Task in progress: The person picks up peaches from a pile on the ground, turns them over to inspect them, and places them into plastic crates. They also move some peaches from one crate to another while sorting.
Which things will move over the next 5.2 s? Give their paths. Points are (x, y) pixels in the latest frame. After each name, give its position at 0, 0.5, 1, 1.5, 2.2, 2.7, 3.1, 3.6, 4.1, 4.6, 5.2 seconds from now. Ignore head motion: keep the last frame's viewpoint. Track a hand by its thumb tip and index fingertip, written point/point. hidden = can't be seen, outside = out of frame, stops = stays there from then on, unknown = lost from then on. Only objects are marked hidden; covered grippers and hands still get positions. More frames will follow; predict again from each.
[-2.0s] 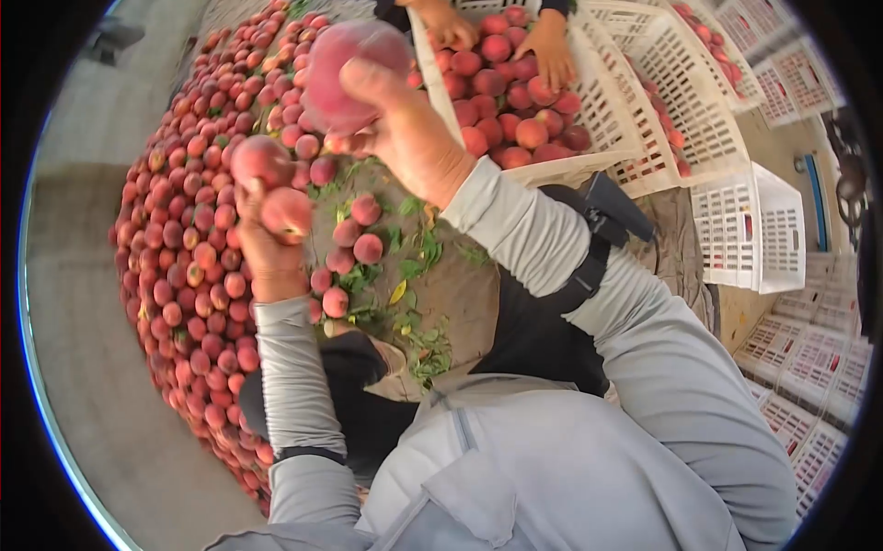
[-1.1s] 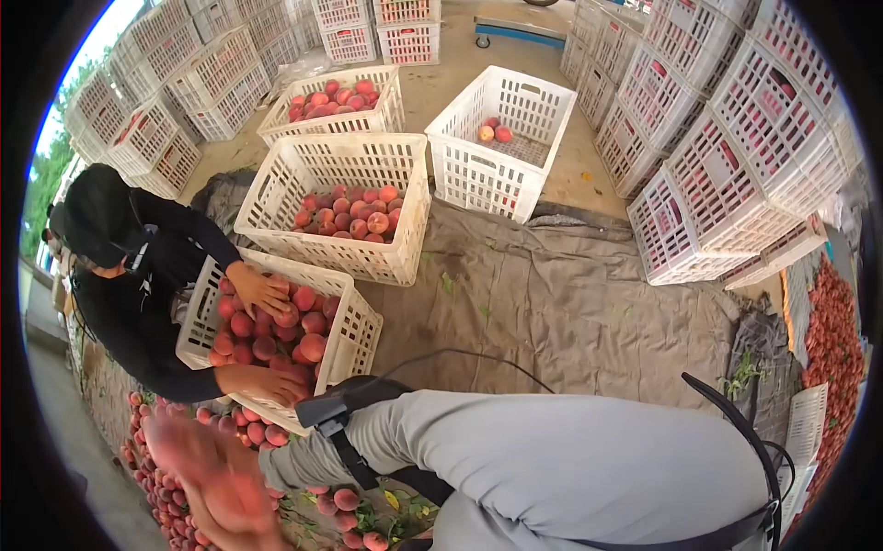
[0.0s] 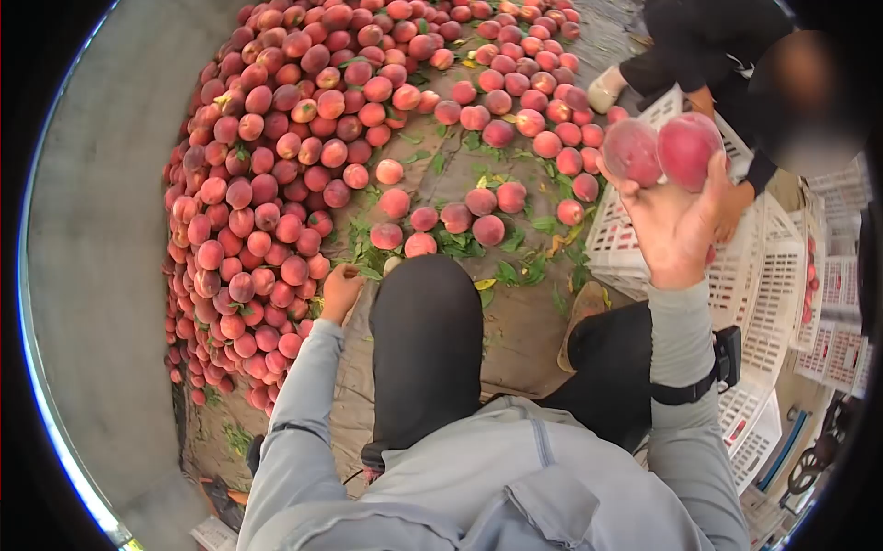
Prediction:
pair of large red peaches: (668, 152) (579, 130) (569, 132) (571, 134) (579, 139) (575, 138) (595, 143) (643, 142) (763, 180) (762, 193) (727, 172)
pair of red-orange peaches: hidden hidden hidden hidden hidden hidden (439, 150) (455, 155) (602, 170) (653, 235) (647, 248)
left hand: (356, 276)/(353, 267) (342, 155)/(339, 133) (384, 204)/(379, 182) (344, 117)/(342, 106) (404, 153)/(399, 133) (453, 140)/(454, 135) (443, 142)/(441, 128) (441, 123)/(471, 133) (611, 125)/(621, 147) (673, 174)/(674, 206) (673, 213)/(663, 212)
right hand: (726, 155)/(668, 126) (630, 112)/(581, 111) (620, 115)/(573, 117) (619, 120)/(577, 122) (628, 122)/(583, 124) (626, 123)/(580, 126) (653, 137)/(601, 131) (676, 144)/(628, 124) (771, 203)/(739, 158) (767, 200)/(755, 170) (731, 173)/(714, 149)

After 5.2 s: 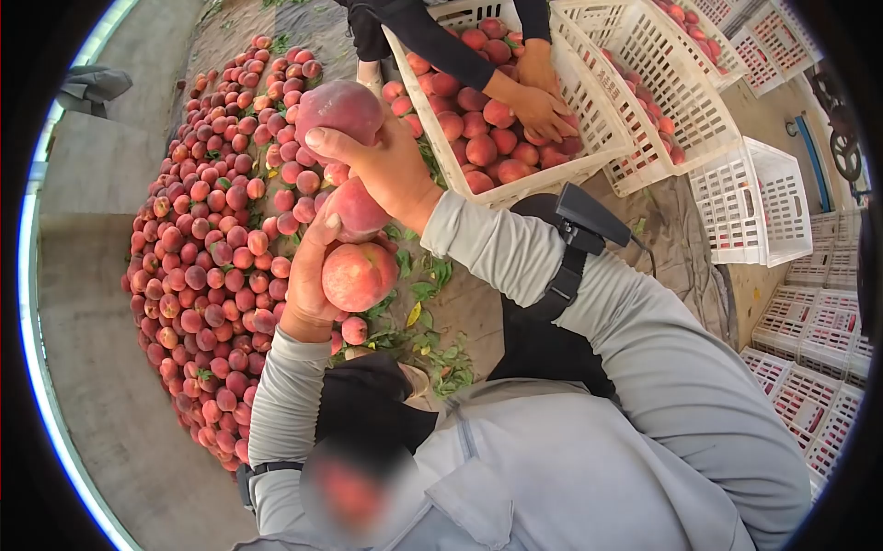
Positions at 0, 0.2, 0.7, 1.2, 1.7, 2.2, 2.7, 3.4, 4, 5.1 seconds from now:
pair of large red peaches: (339, 118) (343, 93) (352, 90) (409, 65) (396, 69) (332, 128) (289, 184) (285, 206) (296, 174) (300, 151)
pair of red-orange peaches: (359, 248) (362, 232) (462, 131) (279, 159) hidden hidden hidden hidden hidden hidden
left hand: (328, 216)/(362, 196) (330, 198)/(373, 189) (428, 114)/(431, 106) (260, 147)/(277, 125) (579, 143)/(587, 104) (270, 323)/(269, 317) (300, 295)/(294, 287) (266, 327)/(268, 306) (250, 305)/(264, 285) (311, 299)/(307, 291)
right hand: (310, 140)/(328, 111) (315, 120)/(346, 83) (319, 139)/(369, 64) (385, 74)/(405, 55) (434, 87)/(433, 80) (325, 105)/(331, 106) (273, 163)/(288, 163) (267, 184)/(283, 186) (292, 165)/(294, 163) (297, 128)/(299, 124)

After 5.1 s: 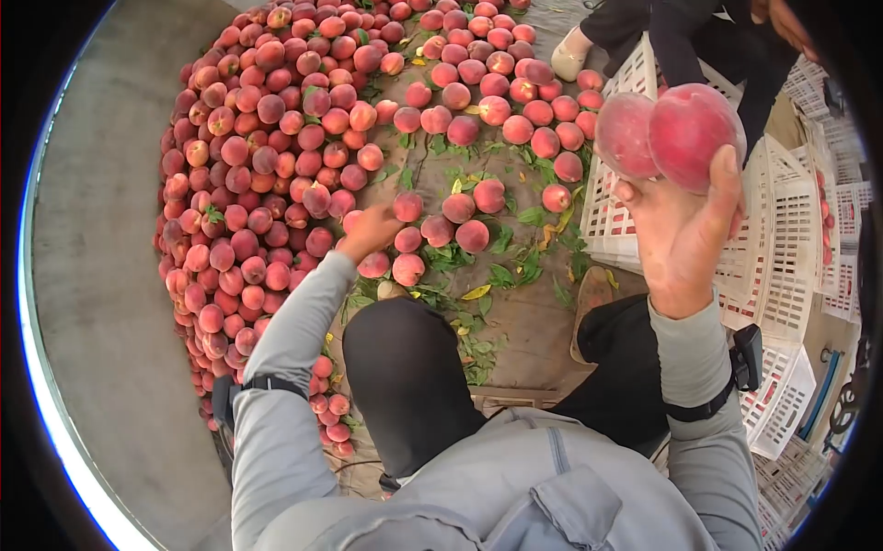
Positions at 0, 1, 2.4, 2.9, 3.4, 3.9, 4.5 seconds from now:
pair of large red peaches: (673, 135) (576, 137) (635, 120) (662, 121) (708, 118) (695, 115) (711, 129)
pale pink peach: hidden hidden (368, 150) (495, 157) (581, 172) (707, 216) hidden
rosy red peach: hidden hidden (434, 184) (561, 239) (598, 248) (677, 257) (593, 262)
left hand: (403, 220)/(400, 206) (353, 195)/(343, 174) (326, 141)/(399, 105) (429, 141)/(564, 154) (545, 136)/(620, 167) (684, 211)/(684, 207) (557, 214)/(618, 201)
right hand: (737, 147)/(673, 99) (567, 103)/(533, 103) (695, 135)/(633, 103) (735, 175)/(694, 122) (774, 196)/(747, 135) (757, 197)/(748, 132) (785, 184)/(737, 143)

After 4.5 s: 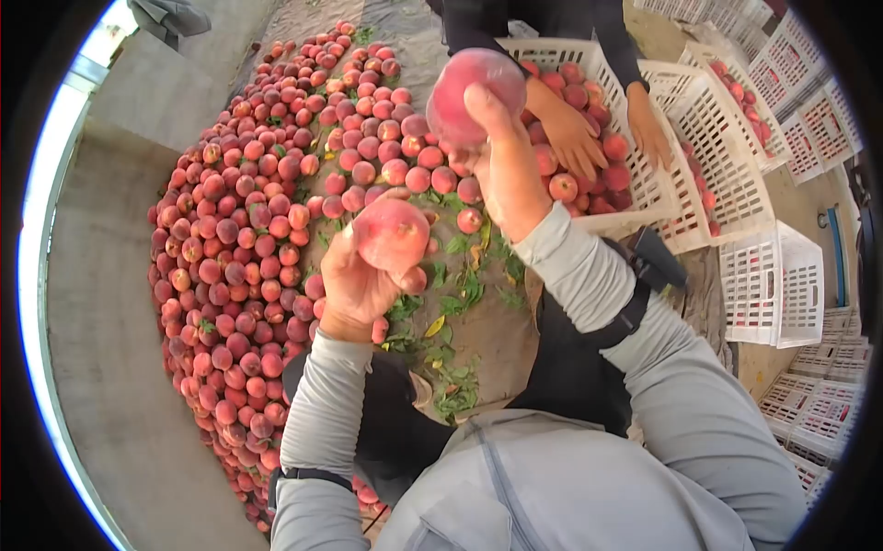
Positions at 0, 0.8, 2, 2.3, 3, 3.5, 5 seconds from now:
pair of large red peaches: (476, 96) (434, 130) (412, 317) (416, 314) (426, 309) stops
rosy red peach: (390, 236) (344, 241) (211, 313) (265, 288) (807, 283) hidden hidden
left hand: (335, 217)/(398, 191) (323, 253)/(348, 207) (196, 307)/(205, 296) (282, 293)/(265, 266) (239, 340)/(238, 330) (324, 340)/(314, 330) (316, 311)/(301, 291)
right hand: (477, 89)/(454, 96) (414, 132)/(406, 130) (392, 323)/(400, 295) (295, 290)/(283, 277) (809, 257)/(802, 246) (338, 250)/(338, 233) (344, 240)/(352, 239)

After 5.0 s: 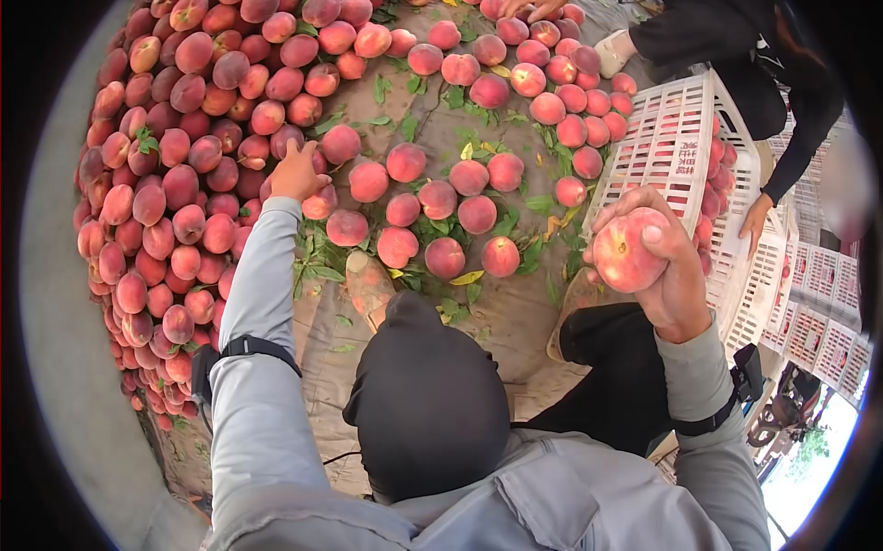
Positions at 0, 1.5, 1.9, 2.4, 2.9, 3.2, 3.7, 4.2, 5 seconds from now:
red and yellow peach: (631, 251) (644, 265) (648, 296) (698, 407) (759, 375) (778, 370) (780, 347) (748, 311) hidden
large pink peach: hidden (314, 211) (392, 160) (728, 392) (801, 327) (813, 325) (812, 309) (761, 271) (712, 280)
dark purple-red peach: hidden (317, 249) (368, 315) (662, 471) (664, 301) (689, 310) (654, 292) (619, 275) (631, 274)
left hand: (323, 180)/(316, 141) (330, 226)/(309, 192) (382, 274)/(399, 152) (700, 443)/(757, 331) (711, 285)/(689, 217) (679, 337)/(720, 231) (640, 309)/(698, 224) (640, 260)/(650, 186) (678, 207)/(646, 202)
right hand: (650, 228)/(620, 210) (662, 228)/(639, 221) (669, 245)/(640, 247) (747, 401)/(705, 373) (802, 361)/(789, 303) (811, 352)/(807, 306) (802, 331)/(816, 292) (752, 288)/(767, 261) (717, 255)/(713, 244)

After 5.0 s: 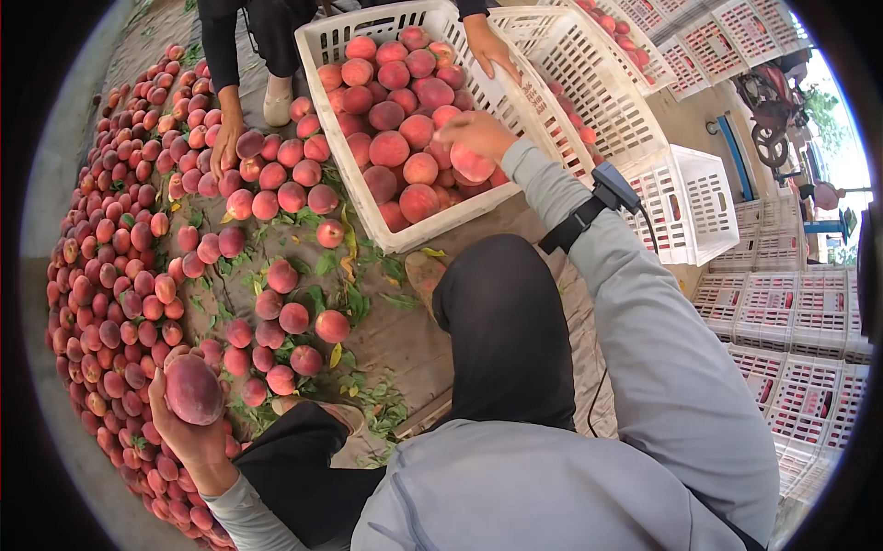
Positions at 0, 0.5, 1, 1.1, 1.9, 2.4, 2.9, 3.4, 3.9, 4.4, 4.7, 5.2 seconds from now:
dark purple-red peach: (193, 390) (196, 391) (196, 390) (197, 391) (215, 386) (246, 382) (239, 349) (223, 363) (244, 290) (315, 199) (360, 161) hidden
left hand: (154, 370)/(178, 348) (156, 372)/(180, 350) (158, 373)/(180, 351) (159, 374)/(180, 351) (173, 371)/(197, 351) (155, 403)/(193, 346) (136, 430)/(143, 393) (228, 409)/(192, 349) (152, 395)/(154, 373) (148, 409)/(148, 392) (142, 417)/(141, 399) (129, 455)/(122, 437)
right hand: (440, 141)/(437, 134) (450, 163)/(447, 146) (465, 178)/(459, 155) (463, 191)/(460, 169) (443, 168)/(447, 157) (273, 418)/(203, 336) (225, 369)/(226, 327) (213, 343)/(213, 358) (236, 289)/(235, 294) (302, 184)/(304, 192) (348, 132)/(354, 134) (232, 244)/(235, 228)

